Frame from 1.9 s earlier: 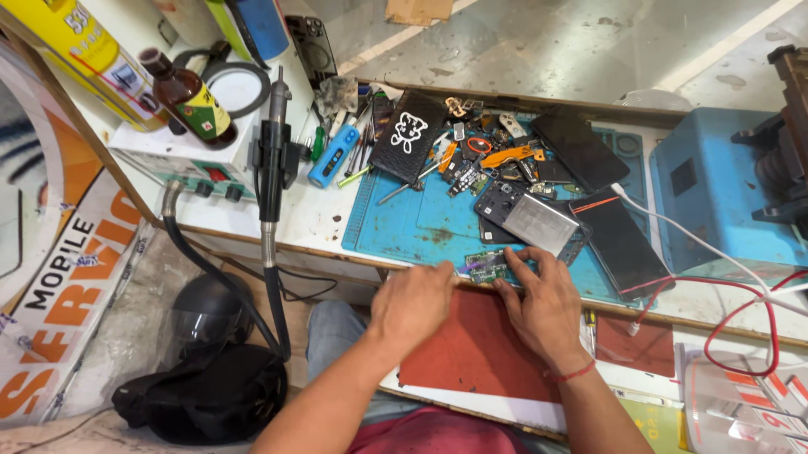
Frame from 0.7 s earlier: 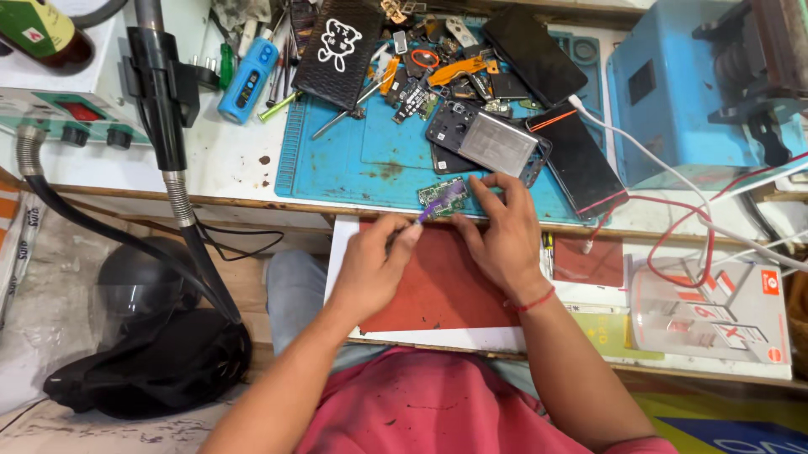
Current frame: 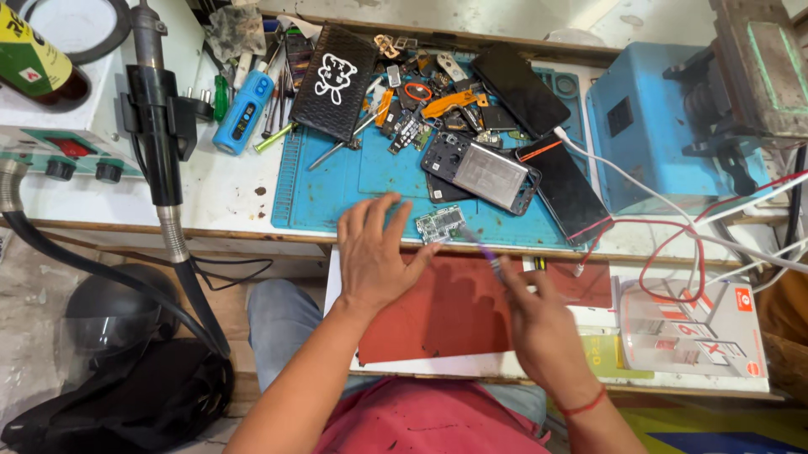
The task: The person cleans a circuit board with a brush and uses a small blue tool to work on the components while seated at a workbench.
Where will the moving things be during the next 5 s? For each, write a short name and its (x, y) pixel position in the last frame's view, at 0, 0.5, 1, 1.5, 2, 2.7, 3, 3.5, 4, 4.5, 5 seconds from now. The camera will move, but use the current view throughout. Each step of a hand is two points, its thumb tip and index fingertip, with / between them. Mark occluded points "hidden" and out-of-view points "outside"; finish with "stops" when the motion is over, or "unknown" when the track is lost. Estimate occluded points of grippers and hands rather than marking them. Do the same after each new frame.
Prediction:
purple toothbrush: (492, 261) (459, 239) (453, 249) (460, 247) (461, 236) (452, 257) (443, 260) (440, 252) (436, 247) (444, 240) (444, 251)
right hand: (508, 297)/(499, 258) (490, 282)/(474, 242) (477, 281)/(471, 245) (485, 288)/(471, 253) (491, 287)/(475, 247) (486, 290)/(475, 252) (475, 291)/(460, 258) (474, 282)/(453, 249) (477, 282)/(457, 245) (489, 280)/(464, 242) (476, 283)/(460, 245)

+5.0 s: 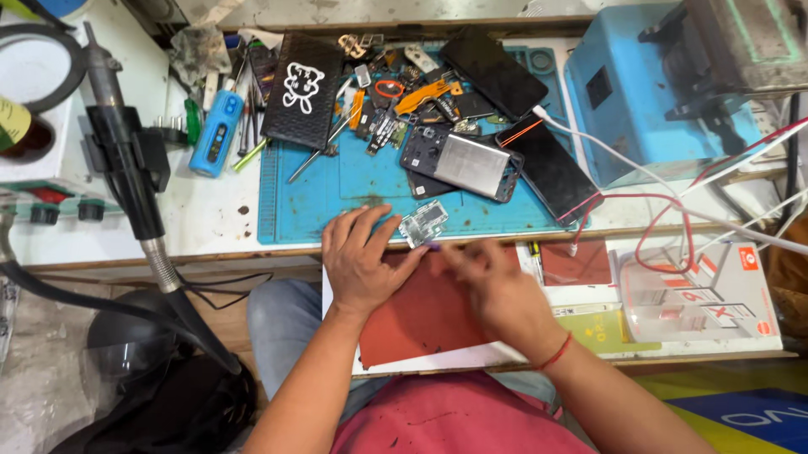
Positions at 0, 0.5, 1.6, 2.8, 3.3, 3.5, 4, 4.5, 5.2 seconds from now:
purple toothbrush: (436, 247) (449, 222) (462, 208) (434, 242) (431, 232) (441, 228) (435, 250) (431, 246) (450, 246)
small green circuit board: (423, 223) (421, 223) (416, 224) (415, 224) (418, 223) (407, 229) (429, 232) (421, 225) (424, 226)
left hand: (422, 247)/(397, 221) (421, 246)/(394, 217) (415, 246)/(392, 220) (416, 238)/(388, 214) (413, 242)/(386, 217) (405, 248)/(378, 226) (423, 247)/(401, 225) (422, 243)/(397, 218) (423, 243)/(398, 219)
right hand: (472, 276)/(450, 240) (477, 264)/(453, 232) (504, 229)/(465, 208) (463, 272)/(448, 238) (450, 268)/(436, 236) (465, 268)/(445, 235) (482, 290)/(449, 240) (465, 278)/(440, 239) (481, 281)/(462, 238)

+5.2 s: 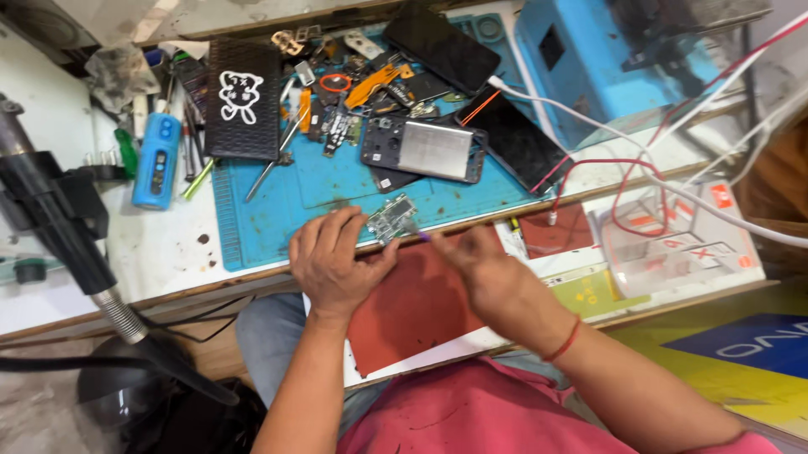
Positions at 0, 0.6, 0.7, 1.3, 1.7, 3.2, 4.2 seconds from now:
purple toothbrush: (423, 235) (415, 215) (400, 239) (394, 248) (402, 219) (415, 219) (421, 219)
right hand: (460, 265)/(434, 224) (442, 258)/(417, 225) (445, 261)/(415, 226) (438, 265)/(408, 234) (435, 261)/(405, 230) (450, 266)/(414, 230) (443, 268)/(422, 228)

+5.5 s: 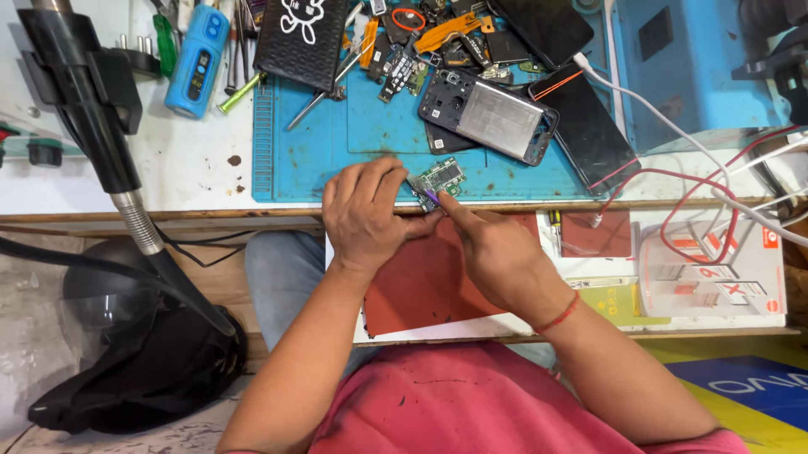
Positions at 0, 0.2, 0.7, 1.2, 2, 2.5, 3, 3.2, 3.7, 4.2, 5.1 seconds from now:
purple toothbrush: (433, 197) (464, 211) (451, 204) (448, 201) (446, 198) (447, 194) (424, 177) (465, 187) (454, 184) (469, 191) (463, 174)
left hand: (447, 205)/(404, 173) (442, 206)/(406, 175) (440, 211)/(407, 179) (439, 210)/(405, 178) (442, 203)/(401, 165) (436, 205)/(397, 168) (437, 202)/(401, 164) (436, 200)/(402, 166) stops
right hand: (464, 234)/(447, 198) (486, 239)/(472, 201) (493, 227)/(467, 198) (484, 228)/(457, 202) (484, 229)/(453, 199) (477, 222)/(447, 192) (459, 222)/(439, 186) (481, 226)/(462, 186) (481, 229)/(458, 190) (497, 229)/(477, 190) (497, 211)/(463, 180)

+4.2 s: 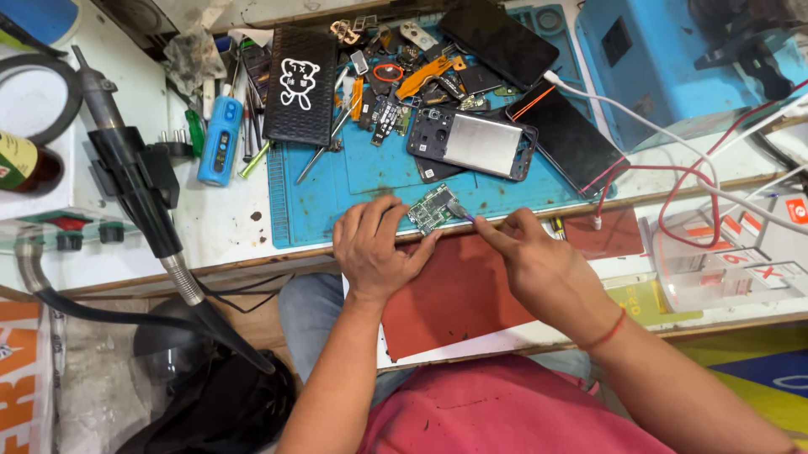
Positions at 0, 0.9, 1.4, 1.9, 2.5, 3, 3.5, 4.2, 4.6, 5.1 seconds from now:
purple toothbrush: (468, 217) (462, 202) (442, 210) (465, 192) (436, 219) (453, 232) (438, 228) (455, 233) (441, 240) (442, 237)
left hand: (436, 229)/(406, 209) (433, 228)/(403, 209) (432, 230)/(402, 208) (427, 240)/(404, 209) (429, 239)/(404, 215) (429, 241)/(402, 230) (432, 239)/(405, 222) (440, 246)/(409, 221) stops
right hand: (502, 249)/(476, 215) (501, 231)/(463, 208) (502, 212)/(455, 200) (501, 208)/(454, 193) (464, 254)/(443, 221) (468, 259)/(448, 225) (475, 257)/(454, 224) (481, 264)/(457, 232) (479, 256)/(452, 233) (479, 259)/(456, 227)

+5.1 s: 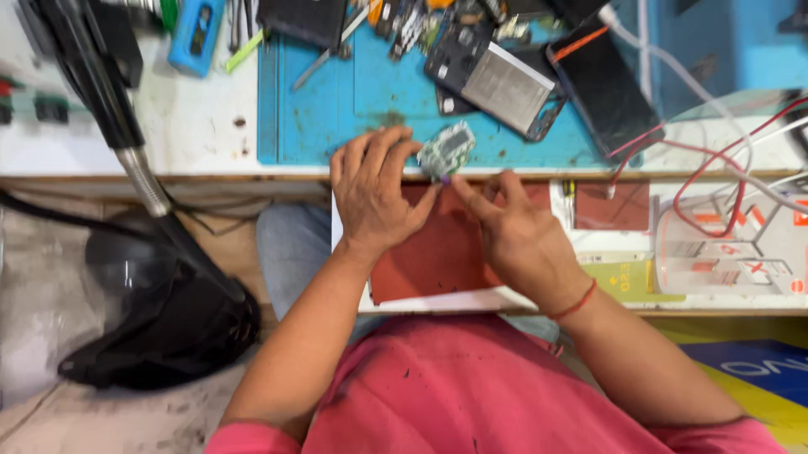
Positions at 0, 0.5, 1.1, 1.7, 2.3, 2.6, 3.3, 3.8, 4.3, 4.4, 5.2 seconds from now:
purple toothbrush: (447, 179) (444, 175) (436, 203) (459, 168) (460, 182) (456, 179) (458, 173) (442, 176) (446, 178) (470, 152) (481, 144)
right hand: (483, 208)/(465, 170) (486, 205)/(460, 167) (487, 232)/(445, 195) (488, 201)/(462, 164) (488, 219)/(462, 175) (486, 210)/(458, 168) (484, 204)/(466, 164) (483, 204)/(464, 165) (485, 210)/(459, 170) (488, 204)/(465, 163) (519, 191)/(489, 154)

